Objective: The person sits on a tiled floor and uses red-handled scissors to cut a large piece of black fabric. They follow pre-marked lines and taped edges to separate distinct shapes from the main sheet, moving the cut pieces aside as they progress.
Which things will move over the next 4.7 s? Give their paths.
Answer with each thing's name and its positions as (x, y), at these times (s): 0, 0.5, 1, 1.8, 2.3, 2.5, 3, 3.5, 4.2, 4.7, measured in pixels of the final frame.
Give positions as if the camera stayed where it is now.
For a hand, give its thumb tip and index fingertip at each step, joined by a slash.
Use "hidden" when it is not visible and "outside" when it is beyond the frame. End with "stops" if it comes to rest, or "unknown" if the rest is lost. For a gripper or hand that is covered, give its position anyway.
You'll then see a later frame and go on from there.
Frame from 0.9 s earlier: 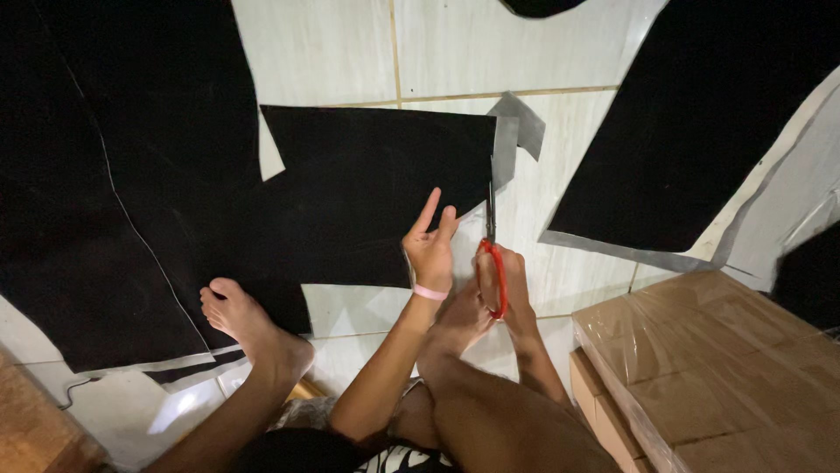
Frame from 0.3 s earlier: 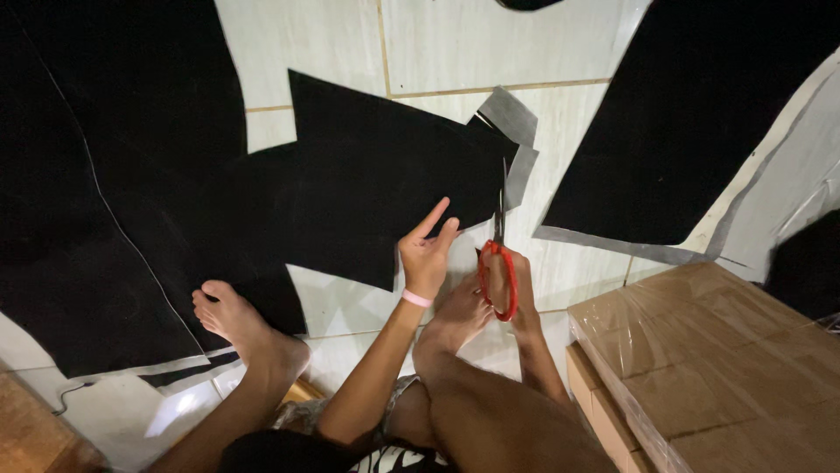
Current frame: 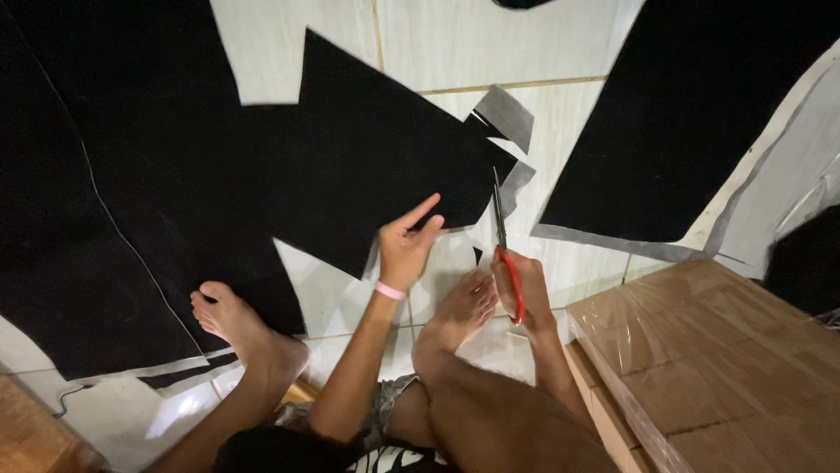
red-handled scissors: (504, 256) (500, 255) (493, 249) (499, 245) (504, 237) (497, 223) (460, 169) (476, 144) (530, 149) (485, 171)
small shaped black fabric piece: (365, 158) (357, 144) (351, 138) (331, 127) outside outside outside stops
long black fabric panel with taped ends: (55, 210) (55, 210) (55, 210) (55, 210) (55, 210) (55, 210) (55, 210) (55, 210) (1, 268) (183, 168)
left hand: (441, 221)/(437, 197) (432, 224)/(434, 200) (418, 233)/(424, 211) (396, 236)/(397, 199) (387, 151)/(381, 81) (407, 13)/outside (241, 239)/(216, 238) (286, 260)/(234, 268) (114, 365)/(128, 381) (400, 271)/(387, 241)
right hand: (496, 258)/(497, 266) (492, 262)/(494, 267) (485, 253)/(487, 263) (492, 247)/(495, 260) (493, 235)/(495, 258) (484, 222)/(487, 241) (443, 169)/(442, 193) (462, 127)/(469, 129) (511, 146)/(526, 147) (466, 163)/(458, 166)

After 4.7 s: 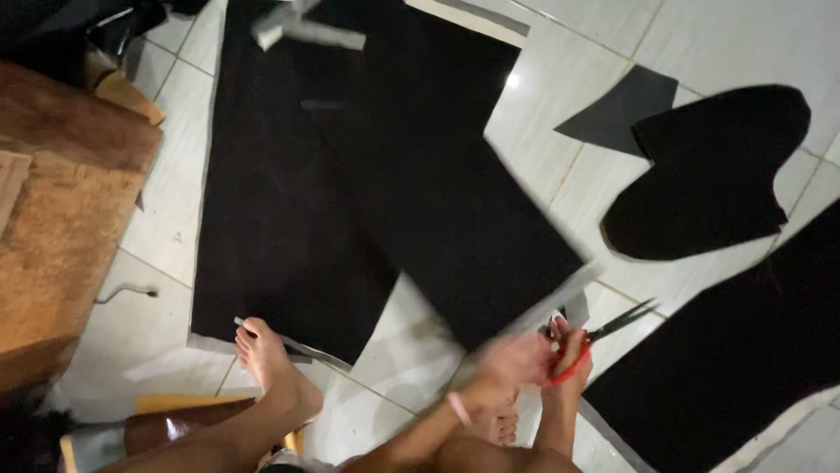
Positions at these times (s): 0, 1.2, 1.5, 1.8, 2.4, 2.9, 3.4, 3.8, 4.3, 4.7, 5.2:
red-handled scissors: (585, 342) (636, 314) (672, 385) (710, 433) (585, 417) (552, 391) (553, 361) (558, 360) (557, 357) stops
long black fabric panel with taped ends: (440, 204) (531, 223) (531, 223) (531, 223) (565, 245) (591, 267) (596, 264) stops
left hand: (501, 366)/(505, 338) (357, 85)/(350, 70) (322, 106)/(306, 104) (416, 232)/(399, 222) (504, 247)/(500, 229) (542, 297)/(541, 287) (553, 299)/(551, 291) (555, 298)/(552, 283) stops
right hand: (576, 327)/(564, 326) (611, 311)/(624, 318) (653, 378)/(663, 387) (694, 413)/(697, 428) (583, 406)/(563, 412) (550, 384)/(530, 396) (552, 357)/(536, 375) (555, 354)/(536, 371) (552, 352)/(538, 372) stops

